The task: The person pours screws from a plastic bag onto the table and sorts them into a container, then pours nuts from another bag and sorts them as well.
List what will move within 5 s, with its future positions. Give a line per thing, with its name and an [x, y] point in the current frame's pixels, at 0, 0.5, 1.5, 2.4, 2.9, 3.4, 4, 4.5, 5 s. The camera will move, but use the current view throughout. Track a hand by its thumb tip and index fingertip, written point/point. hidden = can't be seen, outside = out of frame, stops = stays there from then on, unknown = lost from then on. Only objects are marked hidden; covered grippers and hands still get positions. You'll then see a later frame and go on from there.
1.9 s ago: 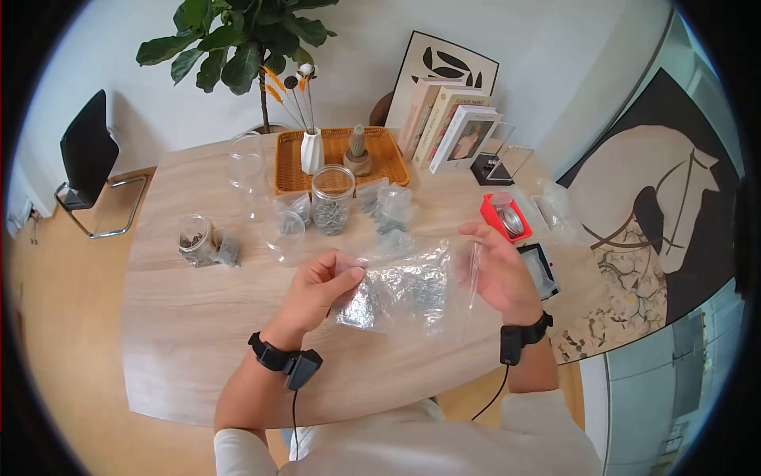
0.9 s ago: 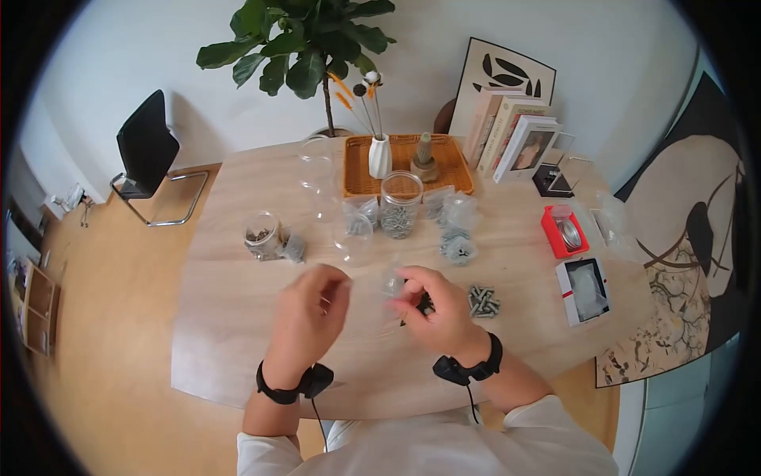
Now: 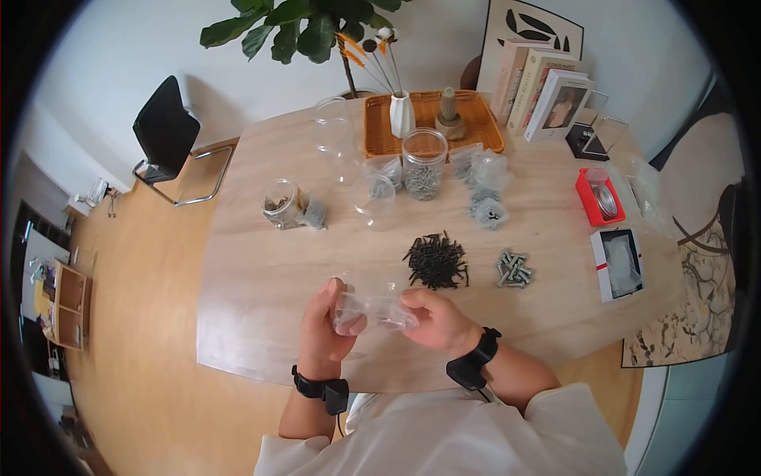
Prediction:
large clear zip bag: [373, 309] [359, 297] [357, 270] [367, 264] [360, 267] [357, 258] [345, 266] [340, 278] [351, 279]
tall clear plastic jar: [423, 164] [423, 164] [423, 164] [420, 207] [404, 264] [392, 259] [380, 261] [373, 271] [367, 270]
bunch of small silver screws: [422, 182] [422, 182] [422, 182] [427, 229] [419, 262] [415, 258] [404, 259] [400, 267] [389, 265]
left hand: [327, 288]/[335, 300] [341, 291]/[335, 289] [327, 257]/[319, 253] [345, 256]/[335, 245] [359, 243]/[356, 245] [358, 264]/[341, 256] [353, 283]/[352, 281] [351, 302]/[346, 285] [363, 312]/[347, 246]
right hand: [402, 293]/[388, 303] [372, 305]/[379, 292] [416, 230]/[425, 195] [427, 245]/[427, 173] [433, 281]/[404, 238] [424, 274]/[400, 232] [415, 271]/[385, 233] [413, 272]/[378, 246] [403, 271]/[370, 247]

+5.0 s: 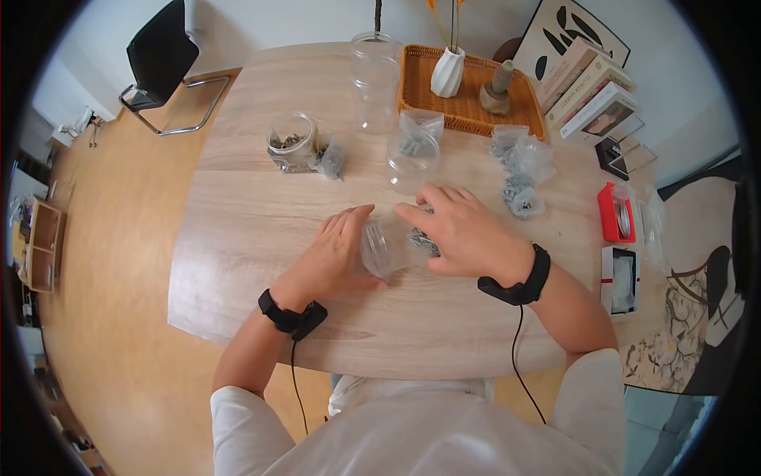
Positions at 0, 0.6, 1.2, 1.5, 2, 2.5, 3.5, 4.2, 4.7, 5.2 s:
large clear zip bag: [370, 248] [360, 242] [355, 244] [348, 246] [351, 266] [360, 264] [373, 253] [384, 259] [388, 247] [376, 243]
tall clear plastic jar: [398, 243] [397, 236] [388, 236] [383, 237] [380, 239] [386, 237] [403, 220] [408, 219] [424, 195] [416, 188]
bunch of small silver screws: [422, 239] [421, 235] [404, 238] [383, 247] [376, 243] [381, 242] [385, 239] [389, 249] [393, 244] [379, 249]
left hand: [377, 288]/[371, 207] [376, 269]/[362, 262] [360, 261]/[356, 270] [360, 262]/[354, 271] [347, 208]/[341, 207] [373, 262]/[367, 215] [369, 264]/[367, 213] [385, 282]/[381, 213] [385, 261]/[381, 204] [375, 235]/[375, 197]
right hand: [436, 250]/[407, 215] [437, 245]/[406, 211] [428, 234]/[395, 209] [421, 226]/[387, 209] [407, 227]/[392, 212] [412, 228]/[388, 204] [402, 260]/[402, 234] [394, 284]/[422, 216] [399, 271]/[429, 200] [407, 264]/[435, 188]

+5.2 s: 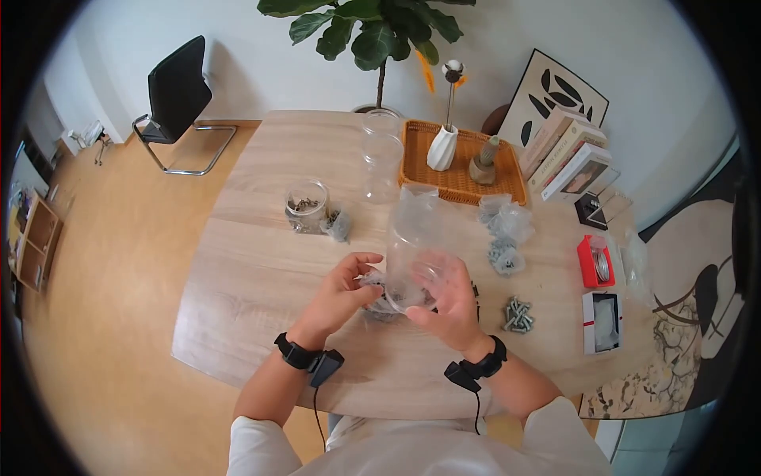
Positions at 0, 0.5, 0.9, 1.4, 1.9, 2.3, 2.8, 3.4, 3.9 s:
large clear zip bag: [380, 297] [385, 294] [386, 296] [387, 297] [389, 297] [389, 300] [384, 315] [391, 322] [480, 208]
tall clear plastic jar: [416, 252] [323, 98] [337, 152] [344, 155] stops
bunch of small silver screws: [382, 303] [384, 297] [384, 298] [385, 298] [387, 300] [390, 298] [387, 321] [392, 321] [483, 214]
left hand: [380, 291]/[380, 259] [376, 290]/[378, 257] [380, 292]/[380, 262] [381, 294]/[382, 262] [384, 285]/[379, 262] [374, 288]/[365, 281] [374, 299]/[369, 295] [379, 332]/[367, 332] [470, 190]/[461, 189]
right hand: [409, 314]/[432, 252] [333, 109]/[348, 47] [333, 148]/[315, 121] [344, 151]/[325, 127] [401, 240]/[407, 236] [403, 288]/[412, 283] [399, 287]/[393, 287] [401, 302]/[399, 296] [497, 193]/[495, 199]

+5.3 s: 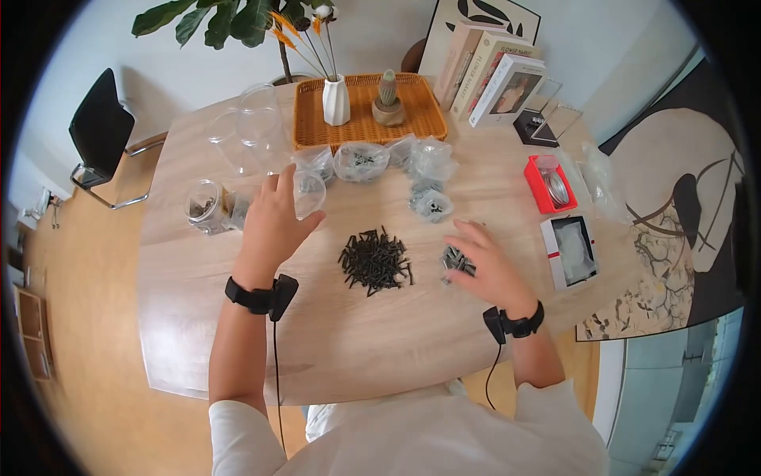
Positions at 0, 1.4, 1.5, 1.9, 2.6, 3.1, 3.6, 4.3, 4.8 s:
short clear plastic container: [304, 195] [298, 224] stops
small clear zip bag: hidden hidden hidden hidden hidden hidden [601, 238] [468, 268] [428, 309]
left hand: [319, 217]/[291, 163] [402, 278]/[382, 222] [396, 269]/[377, 221] [379, 267]/[372, 225] [371, 276]/[362, 233] [377, 315]/[368, 244] [366, 307]/[359, 240] [397, 304]/[399, 263] [399, 319]/[402, 304]
right hand: [450, 274]/[449, 241] [418, 285]/[411, 248] [392, 279]/[394, 235] [365, 277]/[380, 226] [432, 264]/[439, 224] [579, 247]/[587, 232] [602, 235]/[605, 228] [482, 248]/[489, 232] [451, 282]/[459, 262]

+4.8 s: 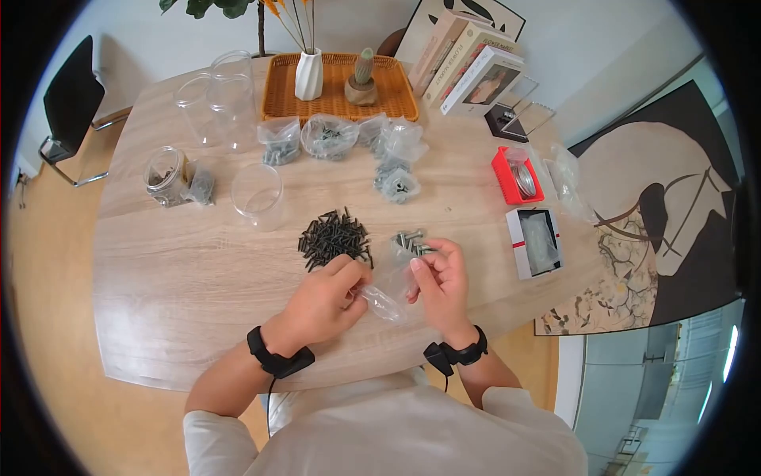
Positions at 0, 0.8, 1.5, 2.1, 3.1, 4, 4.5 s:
small clear zip bag: [390, 293] [381, 271] [396, 264] [544, 242] [536, 240] stops
left hand: [362, 299]/[366, 283] [368, 303]/[362, 296] [384, 312]/[366, 290] [367, 289]/[347, 265] [311, 291]/[292, 281] stops
right hand: [417, 263]/[425, 243] [403, 297]/[406, 289] [436, 277]/[440, 274] [561, 253]/[562, 231] [539, 178]/[548, 178] [557, 209]/[557, 211] [585, 188]/[584, 185]

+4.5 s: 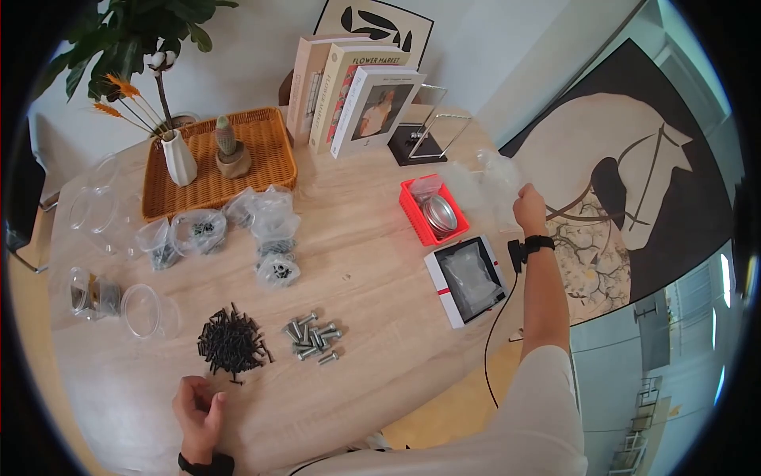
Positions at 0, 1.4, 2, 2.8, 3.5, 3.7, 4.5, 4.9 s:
clear zip bag: hidden hidden hidden [455, 183] [461, 182] [466, 191] [478, 277] [472, 288]
right hand: [522, 196]/[520, 192] [488, 205]/[493, 203] [515, 191]/[522, 178] [457, 203]/[467, 191] [468, 205]/[471, 202] [480, 209]/[479, 201] [492, 298]/[495, 279] [492, 289]/[493, 284]

